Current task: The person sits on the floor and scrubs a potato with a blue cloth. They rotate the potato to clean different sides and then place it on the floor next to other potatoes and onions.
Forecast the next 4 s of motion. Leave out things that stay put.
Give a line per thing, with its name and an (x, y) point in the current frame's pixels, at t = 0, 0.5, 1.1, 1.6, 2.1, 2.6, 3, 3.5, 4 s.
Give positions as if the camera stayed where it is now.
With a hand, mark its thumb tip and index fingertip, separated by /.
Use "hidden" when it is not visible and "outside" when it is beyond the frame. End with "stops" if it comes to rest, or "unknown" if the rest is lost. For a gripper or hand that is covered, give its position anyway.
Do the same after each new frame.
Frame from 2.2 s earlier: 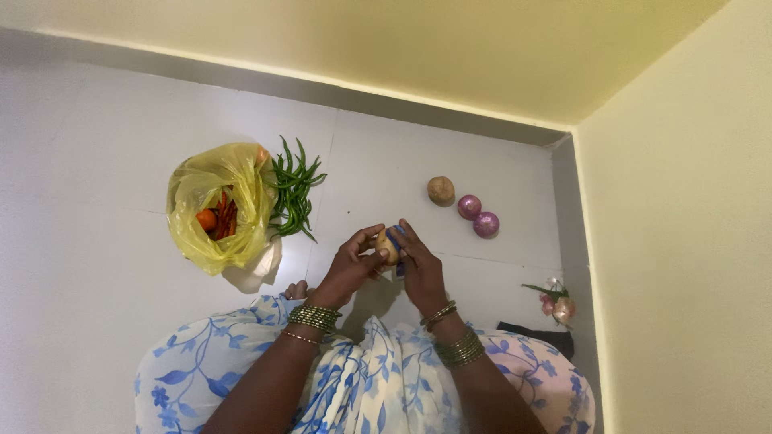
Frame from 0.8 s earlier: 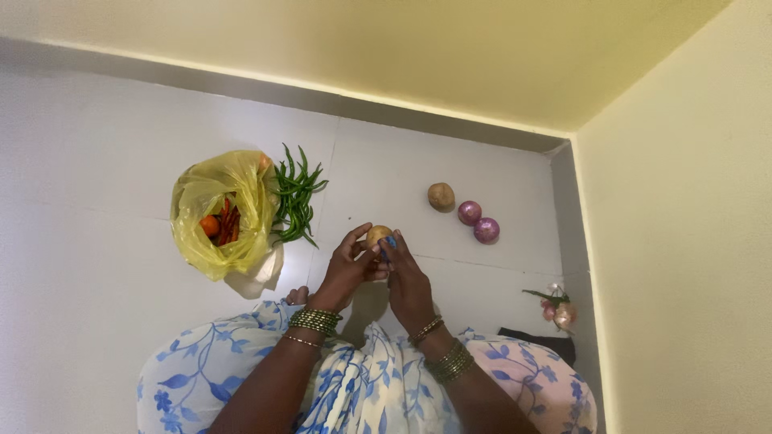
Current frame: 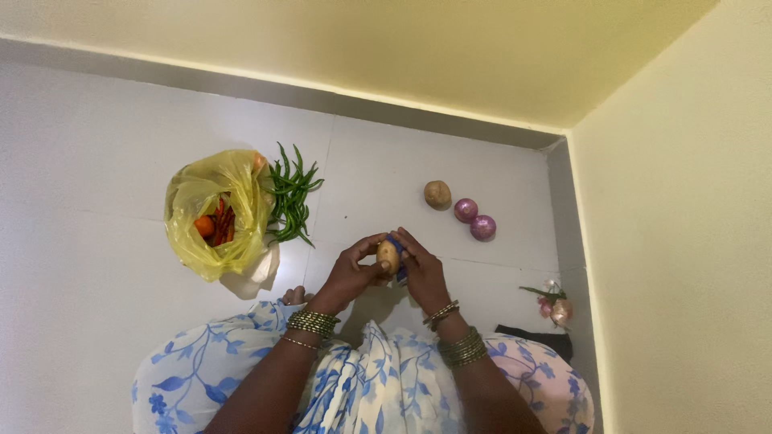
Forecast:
light brown potato: (387, 257) (387, 255) (377, 244) (387, 257) (385, 255) (369, 242) (375, 245) (382, 256) (385, 255)
blue cloth: (398, 253) (397, 250) (382, 248) (392, 248) (401, 259) (375, 252) (381, 246) (395, 256) (400, 256)
left hand: (387, 262)/(387, 237) (387, 261)/(386, 237) (366, 242)/(373, 232) (381, 250)/(384, 238) (378, 249)/(382, 239) (360, 242)/(362, 230) (366, 245)/(371, 234) (374, 248)/(380, 240) (376, 248)/(384, 236)
right hand: (403, 251)/(394, 232) (402, 253)/(395, 232) (391, 269)/(372, 242) (400, 258)/(389, 235) (404, 251)/(397, 235) (383, 274)/(368, 245) (389, 266)/(373, 242) (398, 253)/(391, 234) (402, 252)/(398, 233)

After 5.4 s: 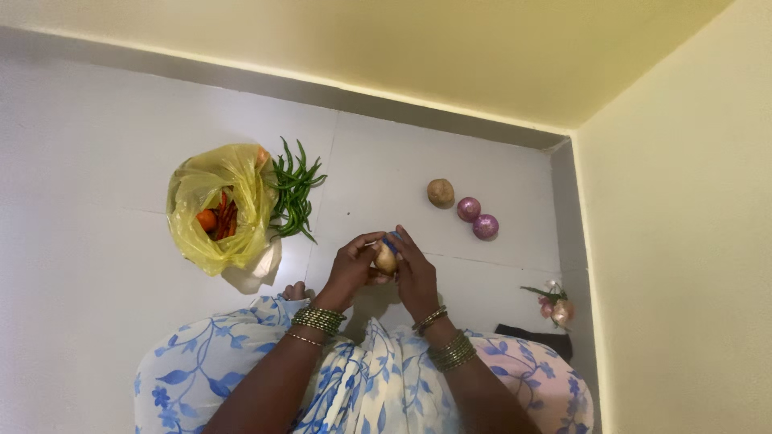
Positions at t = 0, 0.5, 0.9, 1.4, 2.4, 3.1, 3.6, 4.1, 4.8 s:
light brown potato: (385, 257) (388, 258) (383, 253) (371, 241) (384, 254) (372, 243) (375, 242) (382, 251) (387, 255)
left hand: (378, 245)/(386, 238) (379, 248)/(387, 241) (374, 242)/(383, 235) (361, 235)/(366, 230) (377, 242)/(384, 236) (362, 238)/(366, 229) (365, 238)/(372, 230) (375, 245)/(379, 234) (381, 247)/(386, 237)
right hand: (400, 253)/(391, 234) (407, 250)/(396, 235) (400, 255)/(392, 234) (385, 266)/(370, 241) (402, 250)/(392, 234) (389, 262)/(378, 237) (390, 262)/(376, 237) (398, 254)/(388, 235) (406, 250)/(396, 234)

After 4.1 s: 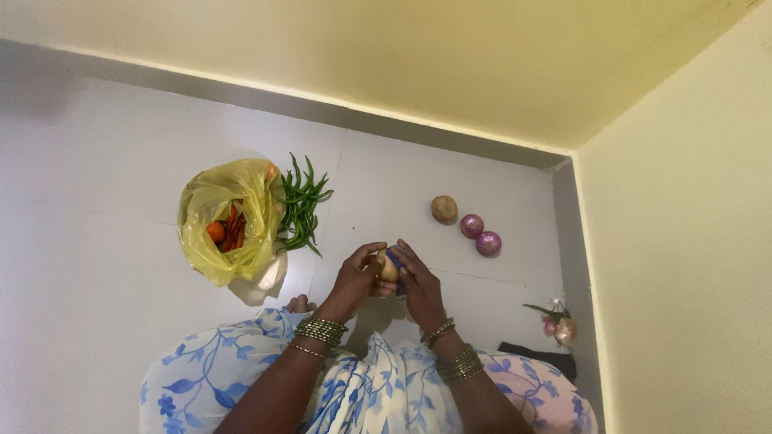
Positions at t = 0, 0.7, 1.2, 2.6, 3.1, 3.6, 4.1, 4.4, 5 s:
light brown potato: (387, 265) (389, 269) (378, 258) (391, 281) (386, 284) (381, 289) (366, 237) (367, 218) (373, 206)
blue cloth: (396, 262) (407, 272) (391, 255) (405, 273) (393, 272) (381, 271) (362, 317) (344, 331) (333, 348)
left hand: (380, 259)/(385, 248) (387, 261)/(391, 251) (372, 251)/(375, 243) (383, 259)/(388, 249) (370, 259)/(372, 247) (364, 274)/(371, 264) (373, 263)/(355, 233) (375, 246)/(355, 220) (371, 239)/(359, 211)
right hand: (404, 268)/(394, 249) (411, 265)/(402, 248) (398, 280)/(387, 253) (411, 266)/(401, 250) (393, 283)/(389, 257) (388, 292)/(375, 268) (365, 314)/(356, 297) (346, 329)/(333, 314) (332, 344)/(318, 329)

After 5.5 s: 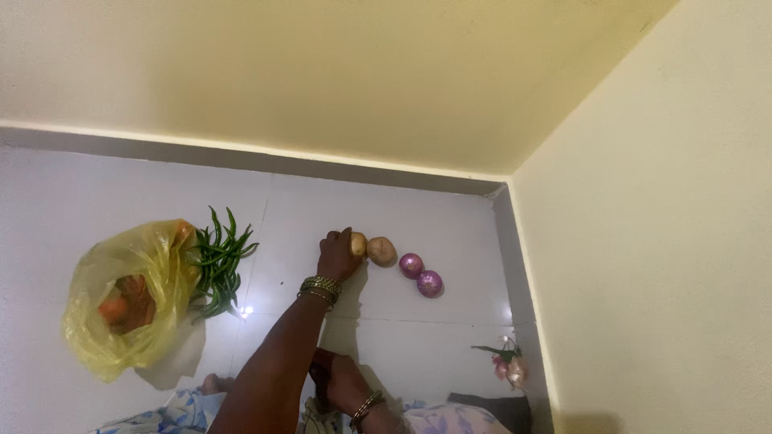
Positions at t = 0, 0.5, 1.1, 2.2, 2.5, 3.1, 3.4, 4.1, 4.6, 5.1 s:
light brown potato: (357, 245) (409, 236) stops
blue cloth: (318, 374) (335, 345) (364, 320) (366, 323) (368, 320) (377, 315) (380, 313) (376, 308) (386, 311) (370, 297)
orange-red tomato: (113, 310) (113, 310) (113, 310) (213, 259) (235, 248) (353, 366) (371, 351) (388, 349) (379, 347) (369, 344)
left hand: (365, 259)/(348, 229) (345, 253)/(331, 227) (205, 215)/(219, 228) (227, 239)/(215, 233) (246, 239)/(241, 245) (338, 280)/(351, 277) (359, 298)/(363, 297) (362, 297)/(370, 299) (367, 301)/(370, 294) (359, 299)/(366, 299)
right hand: (314, 367)/(304, 360) (342, 348)/(327, 328) (372, 327)/(361, 312) (372, 328)/(361, 311) (376, 326)/(364, 313) (382, 312)/(372, 295) (383, 308)/(376, 289) (385, 313)/(376, 290) (389, 305)/(384, 286) (377, 319)/(367, 293)

